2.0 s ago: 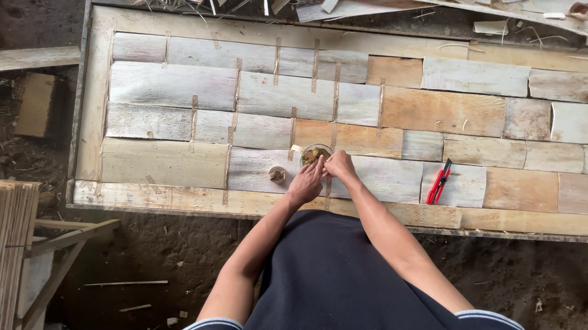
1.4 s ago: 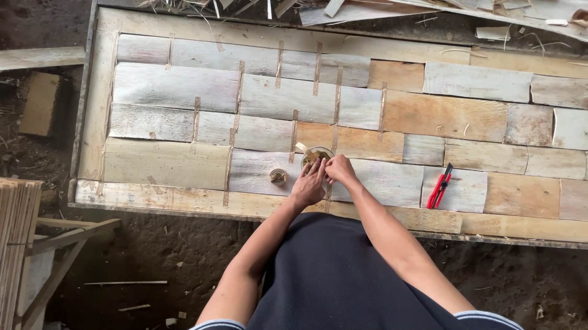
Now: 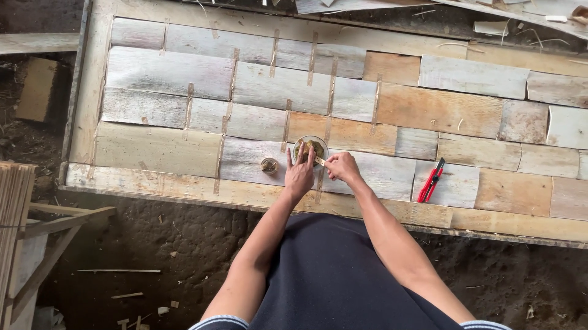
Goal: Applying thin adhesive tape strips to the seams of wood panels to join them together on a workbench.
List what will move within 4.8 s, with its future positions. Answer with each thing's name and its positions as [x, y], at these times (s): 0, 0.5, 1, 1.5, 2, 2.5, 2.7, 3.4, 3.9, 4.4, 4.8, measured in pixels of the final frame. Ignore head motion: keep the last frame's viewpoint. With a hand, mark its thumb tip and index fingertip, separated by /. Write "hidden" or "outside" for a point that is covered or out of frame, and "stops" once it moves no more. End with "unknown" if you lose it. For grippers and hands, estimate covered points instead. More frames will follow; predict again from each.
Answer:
first brown perforated tape strip: [319, 160] [323, 163] [354, 152] [351, 150] [353, 135] [363, 120] [362, 120] [368, 115] [362, 118] [366, 111] [368, 97]
left hand: [308, 175]/[312, 147] [307, 175]/[313, 147] [320, 180]/[323, 151] [352, 153]/[354, 150] [349, 138]/[351, 124] [360, 123]/[355, 110] [361, 124]/[355, 111] [352, 133]/[348, 105] [351, 136]/[350, 110] [355, 139]/[351, 113] [357, 126]/[351, 108]
right hand: [327, 165]/[326, 166] [333, 167]/[331, 169] [362, 154]/[359, 156] [363, 154]/[362, 156] [366, 133]/[364, 132] [363, 125]/[363, 118] [364, 124]/[364, 118] [372, 113]/[373, 110] [372, 112]/[374, 109] [379, 99]/[378, 96] [382, 78]/[379, 75]

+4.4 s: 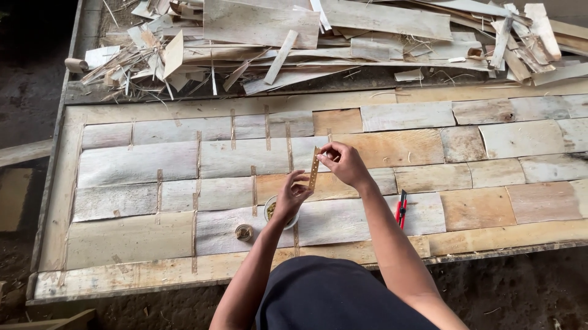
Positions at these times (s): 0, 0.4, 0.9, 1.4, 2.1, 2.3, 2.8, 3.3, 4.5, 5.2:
first brown perforated tape strip: [314, 169] [317, 155] [317, 135] [310, 126] [313, 120] stops
left hand: [313, 194]/[304, 171] [315, 180]/[306, 165] [317, 160]/[308, 155] [314, 145]/[308, 139] [306, 132]/[297, 117] [307, 132]/[295, 116] [308, 134]/[294, 118] [311, 134]/[297, 121] stops
right hand: [320, 158]/[320, 155] [321, 138]/[319, 136] [320, 119]/[319, 118] [311, 112]/[310, 111] [312, 109]/[312, 109] [309, 110]/[309, 110] [307, 107]/[307, 108] [307, 107]/[308, 108] [308, 107]/[312, 109] [313, 136]/[314, 137]

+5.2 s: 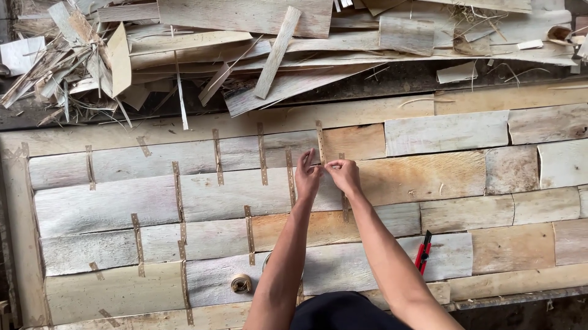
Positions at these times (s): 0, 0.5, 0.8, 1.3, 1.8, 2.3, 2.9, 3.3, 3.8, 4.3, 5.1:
left hand: [318, 169]/[310, 151] [314, 168]/[311, 148] [305, 155]/[314, 144] [305, 147]/[317, 133] [300, 147]/[318, 131] [306, 147]/[320, 137] [307, 147]/[318, 137] [306, 157]/[318, 148] [306, 170]/[323, 160] [309, 177]/[325, 164] [309, 182]/[327, 165]
right hand: [326, 167]/[327, 165] [326, 166]/[326, 167] [324, 164]/[323, 167] [324, 164]/[324, 168] [324, 163]/[324, 167] [323, 163]/[324, 167] [324, 162]/[324, 166] [324, 163]/[324, 167] [326, 165]/[326, 168] [329, 163]/[323, 171] [329, 175]/[332, 147]

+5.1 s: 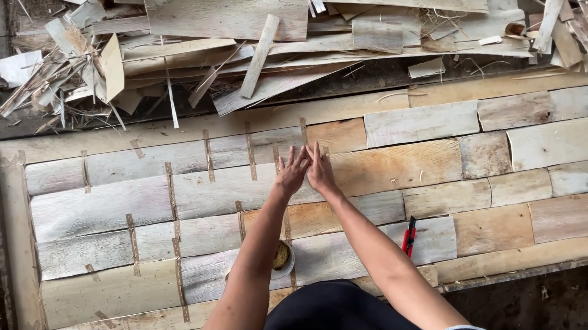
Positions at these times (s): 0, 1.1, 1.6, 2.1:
right hand: [314, 168]/[315, 142] [313, 148]/[307, 123] [310, 144]/[305, 117] [320, 179]/[312, 162]

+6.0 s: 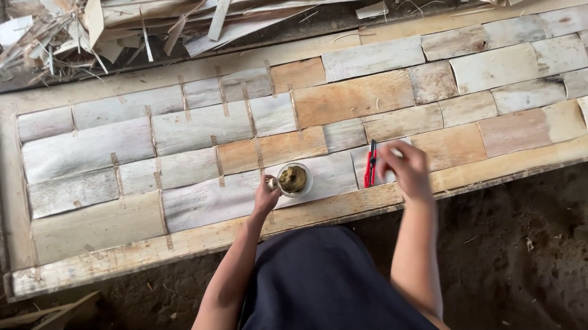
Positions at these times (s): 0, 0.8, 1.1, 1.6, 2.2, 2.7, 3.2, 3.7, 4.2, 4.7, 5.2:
small brown tape roll: [273, 182] [276, 179] [267, 178] [295, 171] [300, 174] [291, 179] [281, 181] [274, 181] [276, 184] stops
red utility knife: [370, 165] [395, 152] stops
small bowl with sponge: [294, 180] [294, 166] stops
left hand: [280, 189]/[274, 178] [284, 183]/[277, 174] [276, 175]/[268, 171] [307, 177]/[291, 161] [311, 189]/[299, 162] [299, 193]/[293, 165] [293, 194]/[292, 168] [277, 181]/[286, 170] [282, 179]/[286, 167] [288, 181]/[287, 171] [287, 181]/[289, 174]
right hand: [383, 161]/[387, 168] [390, 161]/[400, 157] [402, 171]/[405, 171] [363, 161]/[361, 159] [305, 181]/[299, 165] [299, 188]/[297, 176] [291, 183]/[292, 176] [293, 171]/[293, 160] [285, 172]/[297, 153] [286, 167]/[296, 152] [285, 176]/[289, 167]

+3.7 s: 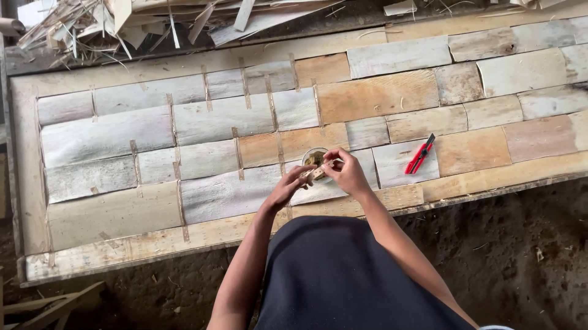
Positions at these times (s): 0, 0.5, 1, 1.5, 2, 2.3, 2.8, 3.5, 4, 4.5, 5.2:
small brown tape roll: [304, 178] [306, 181] [305, 181] [306, 182] [305, 180] [305, 183] [305, 181] [304, 180] [287, 175] [253, 183] [252, 183]
second brown perforated tape strip: [317, 172] [322, 162] [322, 164] [323, 168] [326, 160] [322, 165] [322, 166] [319, 165] [338, 156] [313, 141] [305, 159]
left hand: [306, 178]/[315, 168] [312, 177]/[315, 165] [315, 179]/[314, 169] [315, 179]/[316, 173] [313, 179]/[313, 172] [312, 180]/[313, 174] [313, 178]/[313, 173] [309, 177]/[316, 174] [286, 169]/[293, 166] [263, 187]/[252, 174] [321, 188]/[321, 163]
right hand: [323, 169]/[324, 157] [314, 170]/[326, 151] [316, 165]/[325, 150] [314, 174]/[317, 166] [319, 163]/[319, 163] [313, 172]/[315, 172] [313, 177]/[316, 173] [311, 174]/[311, 172] [325, 167]/[327, 161] [318, 150]/[318, 145] [326, 169]/[324, 166]

